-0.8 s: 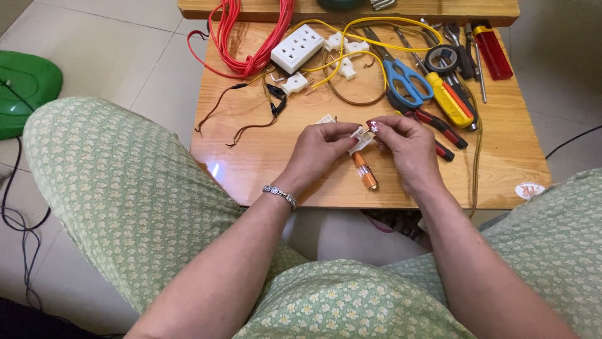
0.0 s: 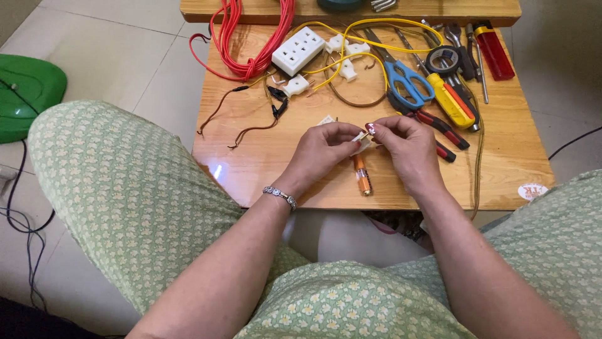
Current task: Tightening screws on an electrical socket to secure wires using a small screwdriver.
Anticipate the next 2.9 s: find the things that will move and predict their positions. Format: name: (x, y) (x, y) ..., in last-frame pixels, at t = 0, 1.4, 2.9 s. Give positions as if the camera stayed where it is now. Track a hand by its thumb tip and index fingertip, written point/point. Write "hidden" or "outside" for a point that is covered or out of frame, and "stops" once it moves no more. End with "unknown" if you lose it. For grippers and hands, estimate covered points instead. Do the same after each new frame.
white plug body with brass pins: (362, 140) (346, 125) (313, 111)
left hand: (360, 150)/(361, 134) (344, 117)/(341, 109) (308, 99)/(305, 95)
right hand: (374, 129)/(376, 126) (348, 143)/(353, 135) (332, 158)/(324, 144)

